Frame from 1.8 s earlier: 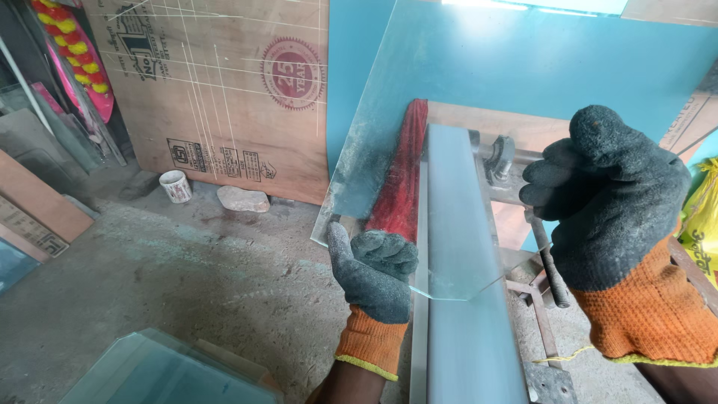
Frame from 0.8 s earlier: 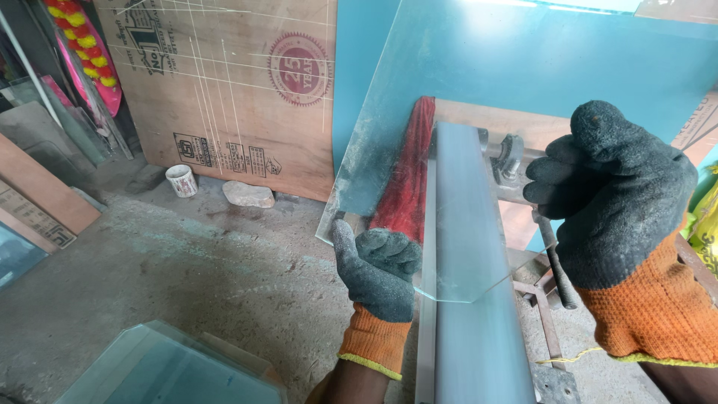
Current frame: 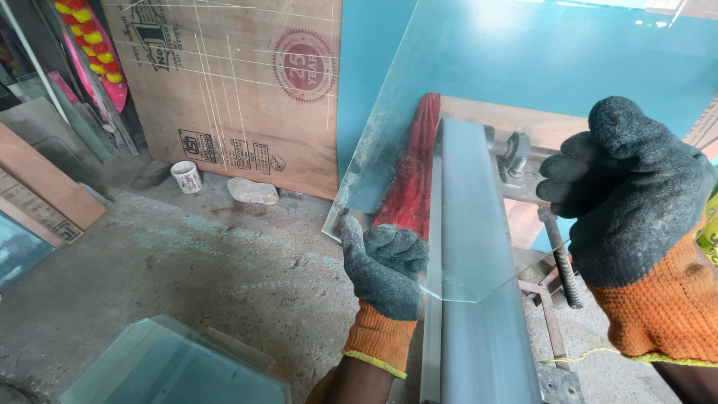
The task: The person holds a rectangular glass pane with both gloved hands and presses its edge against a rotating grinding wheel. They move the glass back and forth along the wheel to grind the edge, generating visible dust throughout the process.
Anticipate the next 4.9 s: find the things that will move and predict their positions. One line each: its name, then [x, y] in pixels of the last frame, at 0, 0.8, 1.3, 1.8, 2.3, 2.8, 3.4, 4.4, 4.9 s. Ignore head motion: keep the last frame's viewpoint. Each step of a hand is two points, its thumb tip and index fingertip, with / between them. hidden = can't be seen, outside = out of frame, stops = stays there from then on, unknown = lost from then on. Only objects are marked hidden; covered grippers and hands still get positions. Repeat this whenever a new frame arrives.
right hand: [614, 121]/[596, 122] [619, 123]/[596, 131] [615, 124]/[591, 142] [610, 133]/[588, 160] [616, 132]/[583, 157] [618, 133]/[579, 157] [624, 135]/[588, 154] [627, 152]/[595, 166] [623, 155]/[592, 166]

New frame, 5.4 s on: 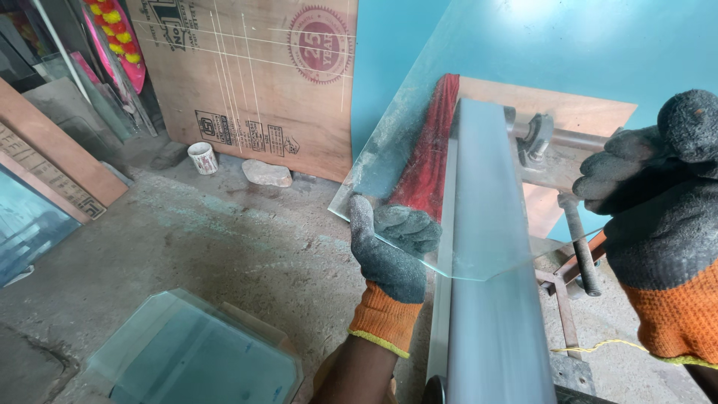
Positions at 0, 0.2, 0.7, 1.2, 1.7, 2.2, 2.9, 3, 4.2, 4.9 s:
left hand: [349, 198]/[388, 232] [349, 199]/[388, 230] [352, 195]/[394, 227] [350, 190]/[391, 222] [353, 191]/[390, 226] [357, 191]/[399, 223] [355, 191]/[397, 224] [355, 197]/[400, 222] [355, 189]/[388, 229] [356, 188]/[385, 231]
right hand: [649, 134]/[613, 144] [649, 131]/[614, 142] [654, 132]/[619, 141] [654, 139]/[622, 145] [655, 141]/[623, 145] [622, 177]/[627, 146] [649, 143]/[619, 143] [646, 144]/[619, 143] [643, 149]/[619, 147] [646, 155]/[625, 151]

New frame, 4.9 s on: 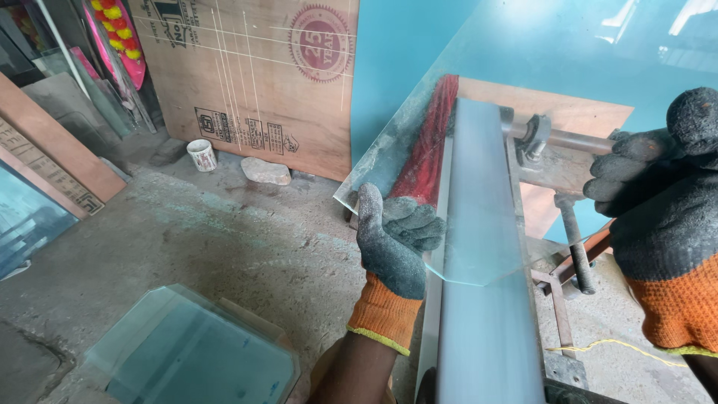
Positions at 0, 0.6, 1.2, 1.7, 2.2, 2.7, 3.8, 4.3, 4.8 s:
clear glass pane with a clipped corner: [563, 116] [570, 117] [573, 117] [576, 123] [577, 123] [572, 121] [578, 127] stops
left hand: [364, 183]/[393, 227] [372, 179]/[397, 226] [371, 181]/[391, 230] [373, 178]/[392, 229] [372, 180]/[388, 228] [369, 184]/[402, 216] [374, 170]/[395, 220] [377, 188]/[415, 207] [375, 181]/[419, 199]
right hand: [653, 156]/[631, 152] [650, 158]/[632, 155] [646, 161]/[631, 158] [646, 160]/[634, 157] [643, 159]/[633, 156] [652, 163]/[643, 159] [642, 175]/[637, 171] [636, 179]/[632, 176] [635, 196]/[633, 193]

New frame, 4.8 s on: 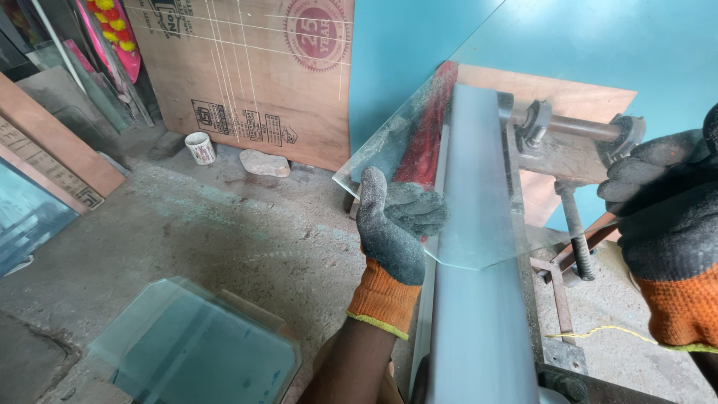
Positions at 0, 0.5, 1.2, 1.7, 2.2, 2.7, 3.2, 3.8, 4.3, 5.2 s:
clear glass pane with a clipped corner: [577, 114] [581, 119] [579, 118] [586, 121] stops
right hand: [633, 184]/[631, 181] [630, 191]/[630, 189] [632, 199]/[633, 198] [630, 198]/[631, 198] [629, 210]/[630, 203] [622, 214]/[628, 201] [632, 221]/[639, 201] [637, 223]/[638, 199] [639, 230]/[637, 201] [629, 218]/[636, 192]

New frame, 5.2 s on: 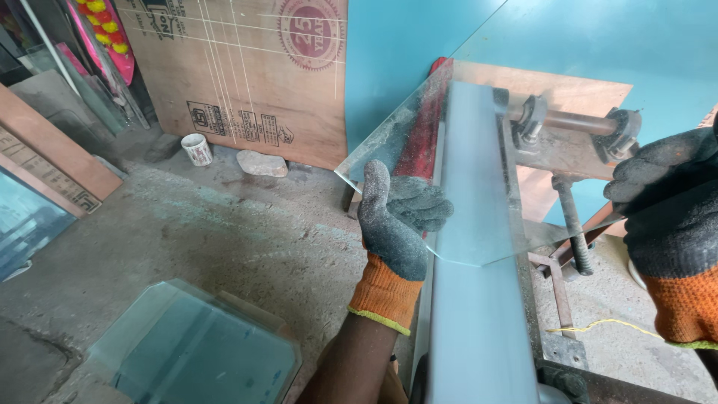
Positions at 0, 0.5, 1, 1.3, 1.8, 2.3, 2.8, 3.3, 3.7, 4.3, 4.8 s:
left hand: [371, 167]/[419, 182] [374, 166]/[419, 184] [373, 167]/[420, 183] [373, 167]/[417, 184] [373, 168]/[418, 183] [374, 166]/[422, 182] [374, 164]/[421, 181] [375, 168]/[412, 195] [381, 160]/[415, 197] [374, 164]/[419, 189] [375, 158]/[409, 201]
right hand: [625, 210]/[632, 183] [624, 200]/[631, 186] [638, 217]/[634, 191] [636, 218]/[637, 194] [630, 212]/[635, 186] [628, 203]/[637, 183] [629, 206]/[636, 190] [631, 208]/[635, 192] [638, 203]/[645, 188] [636, 186]/[639, 171] [697, 154]/[650, 177]

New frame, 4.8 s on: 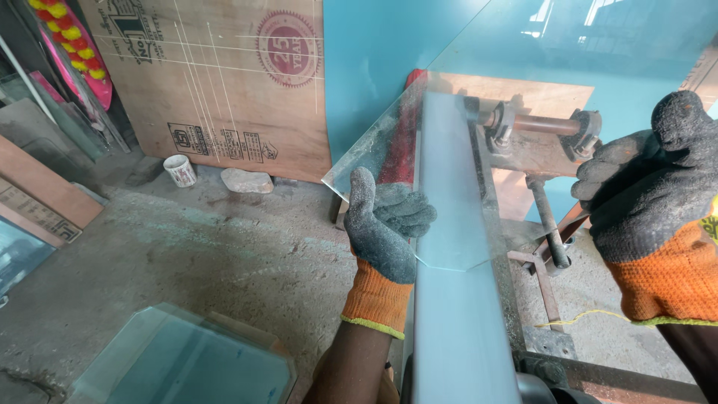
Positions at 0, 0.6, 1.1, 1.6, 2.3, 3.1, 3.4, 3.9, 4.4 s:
clear glass pane with a clipped corner: [553, 118] [551, 117] [560, 112] [529, 95] [560, 144] [574, 124] [563, 122] [550, 139] [555, 122]
left hand: [354, 168]/[389, 207] [351, 174]/[397, 188] [352, 171]/[400, 182] [349, 153]/[385, 184] [397, 198]/[386, 196] [433, 168]/[451, 161] [454, 116]/[465, 114] [458, 155]/[453, 146] [544, 187]/[463, 141]
right hand: [650, 149]/[612, 172] [664, 115]/[620, 137] [670, 135]/[635, 155] [637, 120]/[591, 144] [554, 165]/[540, 173] [583, 189]/[568, 180] [623, 115]/[599, 120] [584, 168]/[561, 165] [590, 177]/[598, 145]

